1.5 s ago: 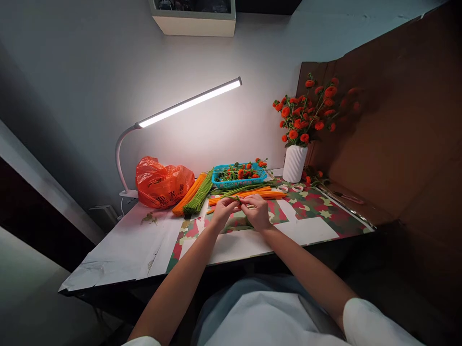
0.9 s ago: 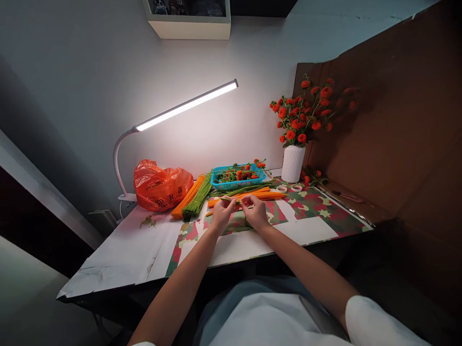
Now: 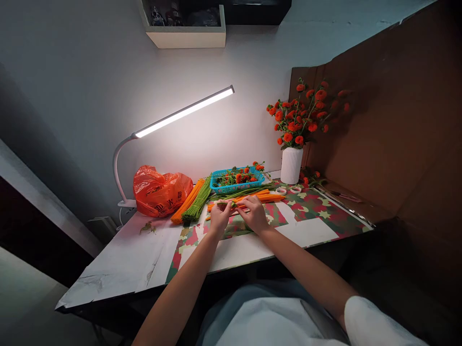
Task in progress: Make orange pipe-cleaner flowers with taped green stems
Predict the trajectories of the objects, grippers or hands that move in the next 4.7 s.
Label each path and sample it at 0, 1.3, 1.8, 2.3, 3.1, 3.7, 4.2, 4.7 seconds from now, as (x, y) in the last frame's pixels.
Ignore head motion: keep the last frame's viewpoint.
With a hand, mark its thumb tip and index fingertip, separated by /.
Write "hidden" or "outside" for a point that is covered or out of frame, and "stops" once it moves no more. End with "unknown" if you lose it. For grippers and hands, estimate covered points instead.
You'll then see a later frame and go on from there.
left hand: (232, 201)/(229, 205) (233, 200)/(230, 204) (234, 200)/(232, 204) (231, 198)/(232, 201) (238, 206)/(237, 205) (238, 206)/(236, 202) (241, 208)/(237, 206) (238, 205)/(237, 205)
right hand: (237, 207)/(235, 207) (236, 206)/(234, 206) (234, 202)/(237, 207) (241, 198)/(242, 203) (239, 202)/(243, 209) (241, 201)/(241, 202) (240, 202)/(241, 207) (238, 205)/(238, 206)

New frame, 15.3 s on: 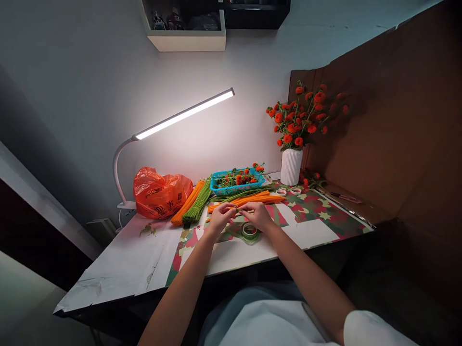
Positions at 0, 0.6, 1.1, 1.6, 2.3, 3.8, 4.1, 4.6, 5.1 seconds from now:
right hand: (239, 212)/(236, 211) (240, 210)/(243, 213) (240, 210)/(239, 215) (242, 209)/(242, 216) (242, 209)/(243, 212) (242, 219)/(238, 222) (240, 214)/(240, 220) (245, 203)/(244, 214) (240, 212)/(244, 220)

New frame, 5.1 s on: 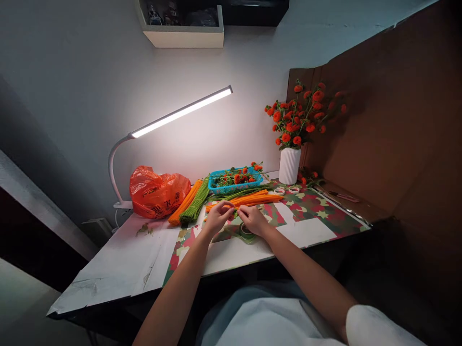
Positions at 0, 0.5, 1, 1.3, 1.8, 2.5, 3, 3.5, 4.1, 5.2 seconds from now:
left hand: (236, 209)/(234, 209) (232, 204)/(230, 204) (235, 209)/(233, 214) (235, 210)/(232, 215) (235, 210)/(234, 215) (236, 216)/(237, 220) (236, 206)/(233, 209) (236, 210)/(233, 215) (237, 207)/(232, 207) (235, 212)/(237, 213)
right hand: (238, 212)/(243, 219) (241, 205)/(242, 214) (239, 211)/(239, 216) (239, 211)/(239, 217) (239, 210)/(240, 215) (238, 213)/(238, 217) (239, 208)/(240, 212) (240, 207)/(241, 214) (240, 207)/(239, 206) (239, 211)/(238, 212)

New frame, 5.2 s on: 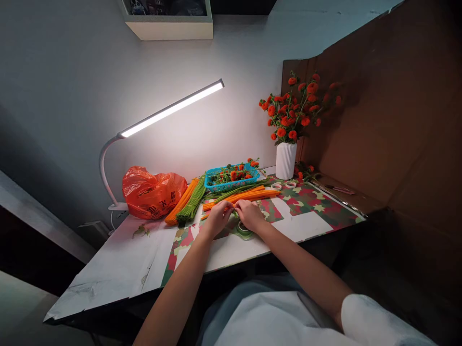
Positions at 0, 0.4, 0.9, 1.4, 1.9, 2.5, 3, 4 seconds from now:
left hand: (233, 209)/(234, 211) (232, 210)/(234, 211) (234, 206)/(234, 207) stops
right hand: (236, 208)/(235, 209) (236, 210)/(236, 213) (237, 208)/(239, 214) (235, 205)/(234, 200) (238, 199)/(236, 201) (238, 200)/(235, 200) (235, 208)/(233, 202) (235, 207)/(229, 199)

